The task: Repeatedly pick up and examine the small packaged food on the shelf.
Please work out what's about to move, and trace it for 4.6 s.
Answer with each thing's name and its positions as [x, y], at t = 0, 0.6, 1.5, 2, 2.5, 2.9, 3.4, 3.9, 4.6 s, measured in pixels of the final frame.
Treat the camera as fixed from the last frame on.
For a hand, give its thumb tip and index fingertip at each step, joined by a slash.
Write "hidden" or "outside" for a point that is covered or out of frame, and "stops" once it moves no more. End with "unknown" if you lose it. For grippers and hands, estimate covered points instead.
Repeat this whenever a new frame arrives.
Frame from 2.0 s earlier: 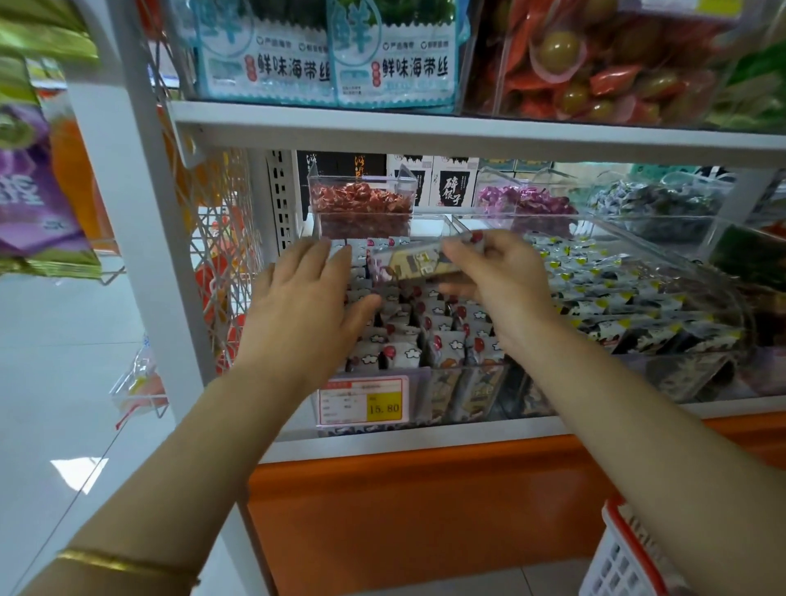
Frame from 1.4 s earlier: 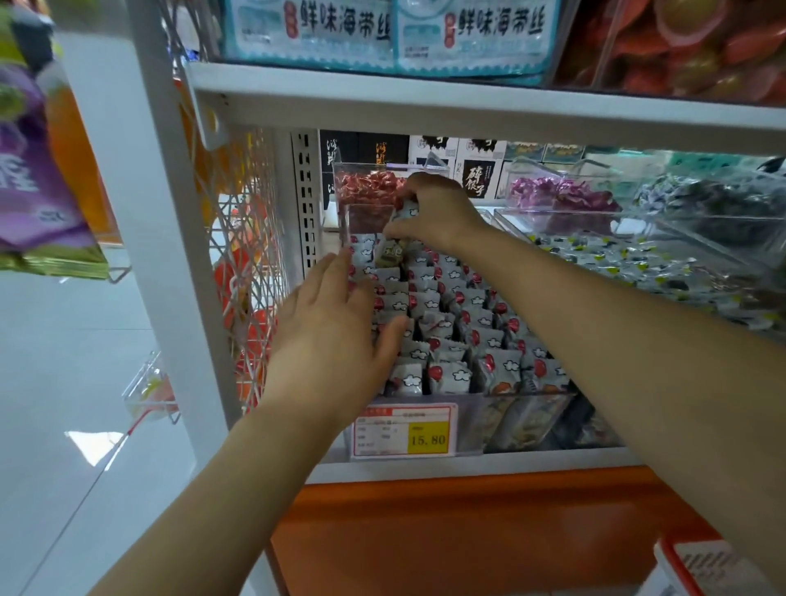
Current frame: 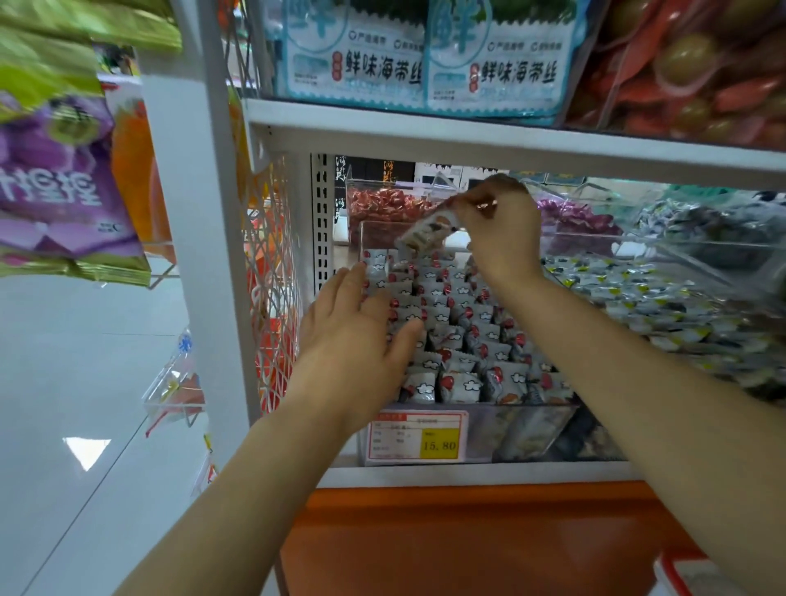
small white and yellow snack packet: [427, 232] [515, 349] [511, 355] [511, 372] [523, 406] [503, 405] [509, 398] [483, 348] [409, 249]
left hand: [416, 313]/[389, 275] [456, 336]/[466, 357] [450, 337]/[480, 335] [460, 364]/[472, 327] [500, 383]/[489, 383] [483, 359]/[477, 390] [480, 382]/[495, 347] [434, 309]/[452, 329] [414, 317]/[388, 271]
right hand: [458, 199]/[457, 205] [584, 332]/[582, 343] [584, 339]/[577, 346] [546, 358]/[533, 335] [542, 359]/[540, 379] [535, 359]/[535, 379] [544, 377]/[534, 392] [533, 368]/[521, 319] [411, 225]/[416, 223]

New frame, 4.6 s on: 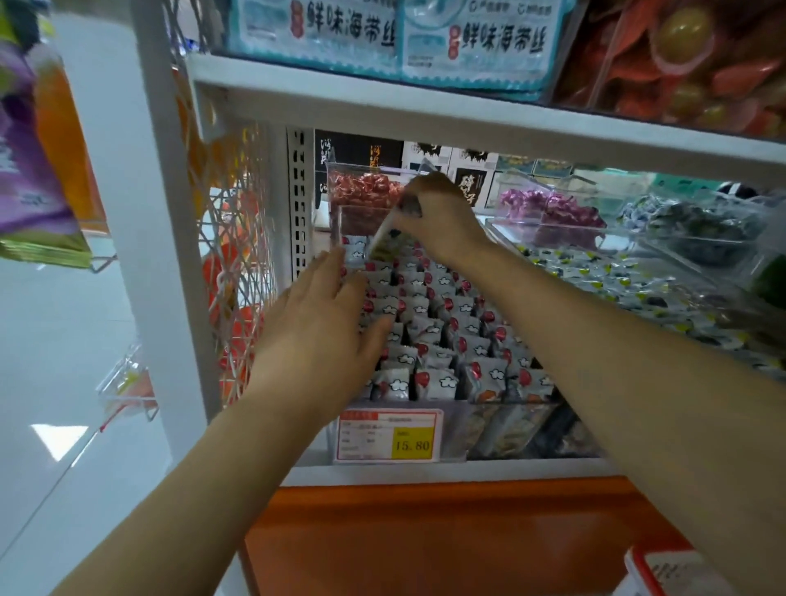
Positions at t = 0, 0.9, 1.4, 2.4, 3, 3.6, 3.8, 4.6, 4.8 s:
small white and yellow snack packet: hidden [378, 252] [457, 284] [473, 353] [481, 354] [494, 377] [497, 386] [479, 359] [486, 331]
left hand: [390, 309]/[364, 259] [379, 300]/[370, 287] [382, 295]/[367, 257] [386, 327]/[395, 385] [414, 323]/[436, 332] [443, 369]/[456, 323] [457, 378]/[460, 361] [439, 354]/[452, 337] [434, 303]/[459, 321]
right hand: [392, 210]/[397, 209] [368, 229]/[374, 229] [517, 252]/[512, 264] [554, 336]/[549, 344] [557, 340]/[563, 343] [539, 345]/[535, 369] [543, 343]/[542, 375] [530, 342]/[514, 335] [522, 326]/[518, 306]

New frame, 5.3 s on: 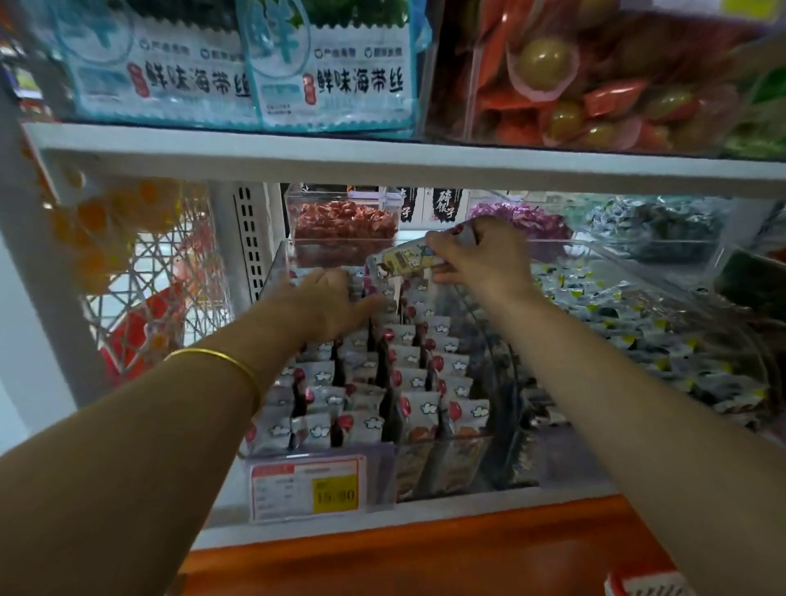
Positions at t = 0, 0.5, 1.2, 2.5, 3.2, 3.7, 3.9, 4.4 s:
small white and yellow snack packet: [415, 256] [356, 237] hidden hidden hidden hidden hidden hidden
small white and yellow snack packet: hidden hidden hidden [412, 370] [389, 385] [391, 387] [394, 405] [393, 413]
left hand: [396, 294]/[347, 288] [384, 296]/[335, 289] [373, 312]/[336, 280] [344, 416]/[336, 337] [280, 357]/[328, 402] [291, 371]/[322, 388] [308, 384]/[344, 379] [334, 421]/[355, 352]
right hand: [426, 236]/[445, 246] [361, 216]/[380, 218] [347, 250]/[332, 247] [475, 313]/[470, 318] [476, 371]/[462, 383] [475, 374]/[467, 379] [478, 372]/[457, 358] [446, 383]/[435, 374]

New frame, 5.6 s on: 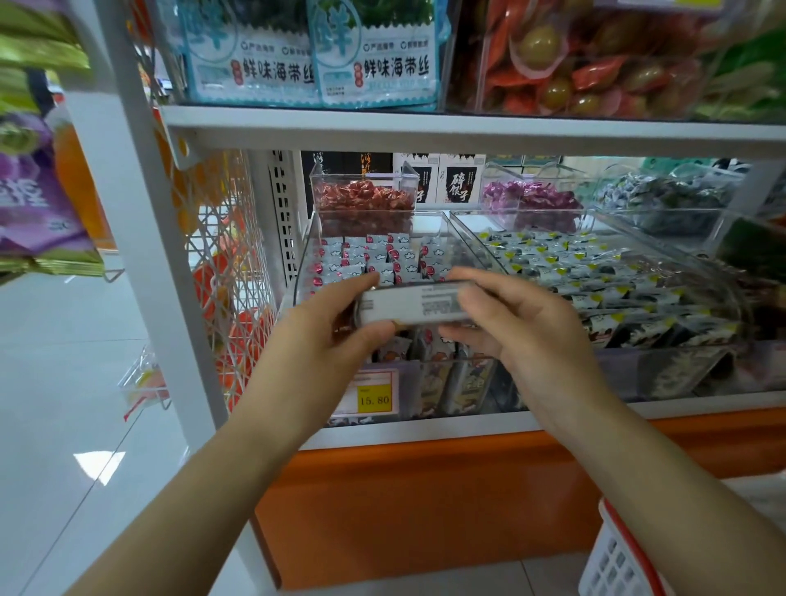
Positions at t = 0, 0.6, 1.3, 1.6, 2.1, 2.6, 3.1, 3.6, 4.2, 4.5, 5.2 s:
small white and yellow snack packet: [413, 305] [429, 309] [390, 312] hidden hidden hidden hidden hidden hidden hidden hidden
small white and yellow snack packet: hidden hidden [389, 327] [387, 325] [432, 285] [443, 289] [422, 289] [429, 299] [442, 328] [429, 330] [467, 272]
left hand: [389, 321]/[384, 262] [386, 363]/[373, 303] [380, 356]/[372, 296] [376, 342]/[371, 287] [390, 305]/[372, 270] [382, 286]/[397, 287] [360, 284]/[377, 295] [385, 304]/[395, 271] [405, 311]/[409, 302] [389, 297]/[395, 315] [359, 295]/[365, 261]
right hand: [461, 298]/[443, 273] [437, 285]/[443, 259] [392, 282]/[380, 275] [381, 315]/[381, 310] [485, 238]/[477, 248] [505, 267]/[495, 275] [480, 298]/[476, 282] [469, 297]/[478, 289] [463, 286]/[463, 311] [454, 293]/[451, 310] [494, 261]/[500, 278]

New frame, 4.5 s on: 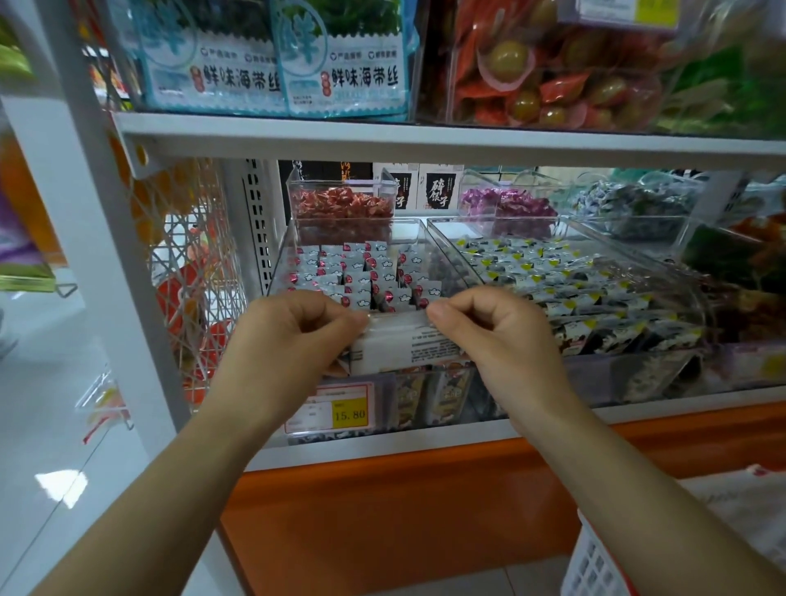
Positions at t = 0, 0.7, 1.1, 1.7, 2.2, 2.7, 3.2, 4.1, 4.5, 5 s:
small white and yellow snack packet: [403, 343] [442, 282] [387, 309] [358, 322] hidden hidden hidden hidden hidden hidden
small white and yellow snack packet: hidden hidden hidden hidden [368, 307] [404, 303] [408, 315] [398, 312] [416, 329] [402, 344]
left hand: [362, 309]/[369, 328] [332, 307]/[339, 271] [368, 359]/[358, 316] [359, 350]/[346, 299] [343, 339]/[339, 296] [367, 310]/[350, 256] [357, 294]/[367, 284] [349, 308]/[336, 302] [377, 327]/[379, 281] [363, 309]/[374, 327]
right hand: [428, 304]/[426, 321] [469, 271]/[475, 288] [377, 295]/[396, 279] [376, 286]/[358, 290] [359, 293]/[361, 302] [456, 261]/[444, 267] [459, 285]/[451, 298] [453, 291]/[443, 287] [449, 291]/[445, 317] [429, 303]/[423, 317]

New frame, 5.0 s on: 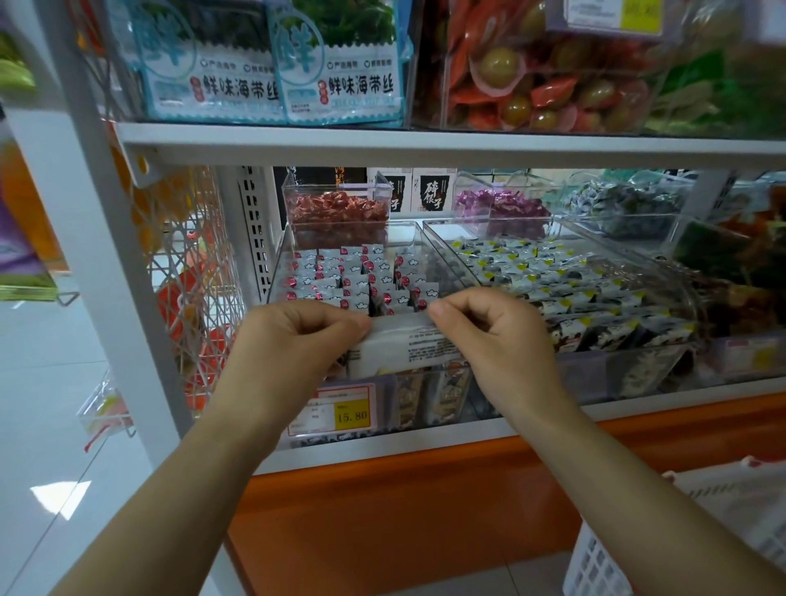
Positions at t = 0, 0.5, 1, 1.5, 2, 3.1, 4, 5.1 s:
small white and yellow snack packet: [403, 345] [396, 313] [415, 284] hidden hidden hidden hidden hidden
small white and yellow snack packet: hidden hidden hidden hidden hidden [438, 315] [435, 320] [427, 364]
left hand: [364, 312]/[375, 329] [368, 312]/[372, 284] [383, 350]/[372, 303] [363, 353]/[336, 297] [364, 348]/[333, 302] [383, 313]/[397, 325] [381, 318]/[389, 318] [399, 330]/[386, 370]
right hand: [428, 305]/[422, 319] [439, 296]/[425, 292] [424, 268]/[436, 270] [353, 319]/[345, 314] [367, 276]/[354, 278] [495, 299]/[490, 305] [484, 306]/[478, 302] [458, 322]/[455, 338]

